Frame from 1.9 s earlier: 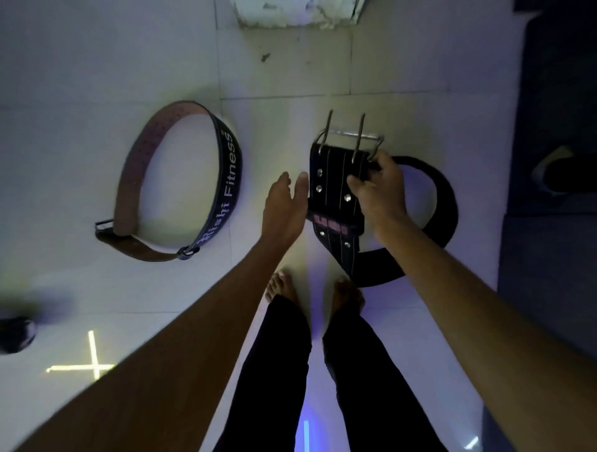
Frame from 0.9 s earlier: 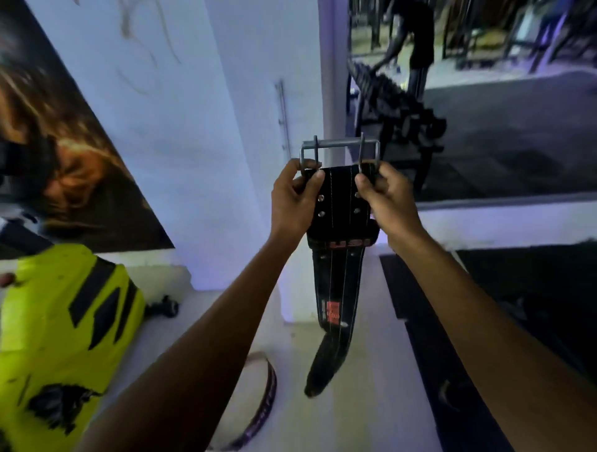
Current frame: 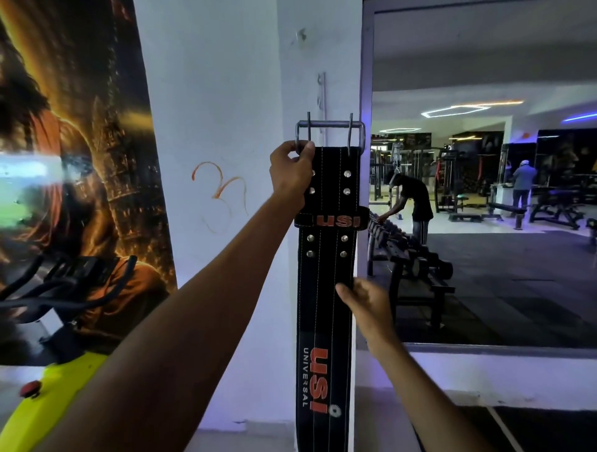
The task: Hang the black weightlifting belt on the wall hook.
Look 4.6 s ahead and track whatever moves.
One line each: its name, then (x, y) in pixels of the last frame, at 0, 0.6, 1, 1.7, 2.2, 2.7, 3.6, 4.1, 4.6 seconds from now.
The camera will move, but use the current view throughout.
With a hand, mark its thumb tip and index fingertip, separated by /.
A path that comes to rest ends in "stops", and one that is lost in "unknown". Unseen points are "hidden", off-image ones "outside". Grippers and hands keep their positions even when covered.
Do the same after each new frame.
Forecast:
black USI weightlifting belt: (326, 308) (321, 293) (333, 294) (336, 292) (344, 295) (349, 296) (352, 301) (356, 266) (327, 235)
left hand: (310, 146)/(313, 152) (301, 138)/(302, 143) (307, 133)/(308, 140) (317, 138)/(317, 144) (325, 251)/(331, 253) (335, 294)/(316, 310) (330, 177)/(326, 148) (336, 175)/(336, 170) (316, 163)/(316, 162)
right hand: (334, 283)/(340, 296) (332, 238)/(336, 231) (337, 345)/(343, 348) (357, 132)/(356, 133) (361, 147)/(363, 144) (369, 150)/(371, 146) (370, 172)/(384, 168) (367, 171)/(364, 167) (339, 162)/(337, 159)

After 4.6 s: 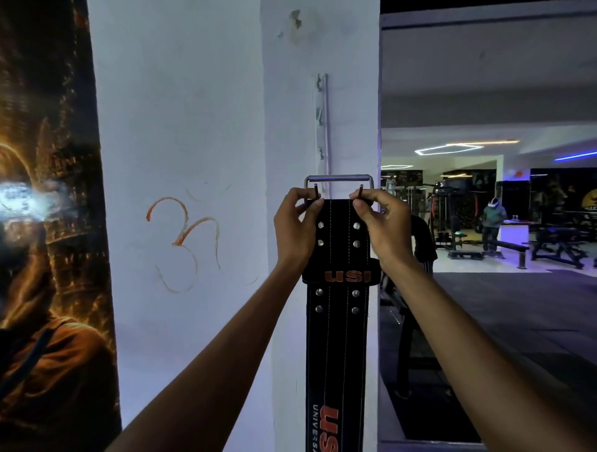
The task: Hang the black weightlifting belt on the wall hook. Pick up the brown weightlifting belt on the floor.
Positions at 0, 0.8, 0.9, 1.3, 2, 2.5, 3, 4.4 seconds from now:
black USI weightlifting belt: hidden (321, 224) (321, 226) (320, 203) (307, 423) stops
left hand: (316, 203)/(316, 201) (305, 192)/(298, 181) (306, 194)/(299, 183) (310, 210)/(307, 207) (296, 256)/(293, 251) outside outside outside
right hand: (356, 202)/(353, 196) (336, 193)/(347, 186) (337, 194)/(349, 185) (336, 210)/(350, 191) (347, 268)/(355, 249) outside outside outside

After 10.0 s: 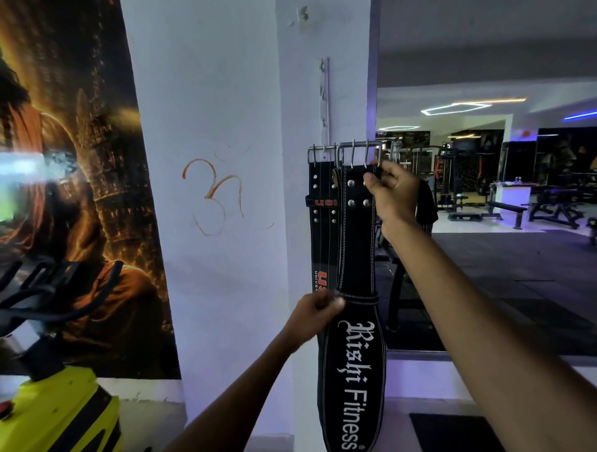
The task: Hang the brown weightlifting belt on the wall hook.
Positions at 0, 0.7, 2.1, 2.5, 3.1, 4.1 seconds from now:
brown and black Rishi Fitness belt: (355, 322) (338, 316) (336, 243) (320, 212) (325, 195) (327, 197)
left hand: (345, 300)/(347, 303) (335, 182)/(319, 153) (326, 136)/(323, 128) (316, 117)/(309, 108) (320, 102)/(309, 94) (318, 121)/(314, 121)
right hand: (366, 179)/(376, 164) (352, 184)/(365, 167) (335, 125)/(335, 125) (325, 106)/(324, 107) (324, 94)/(325, 93) (328, 126)/(334, 115)

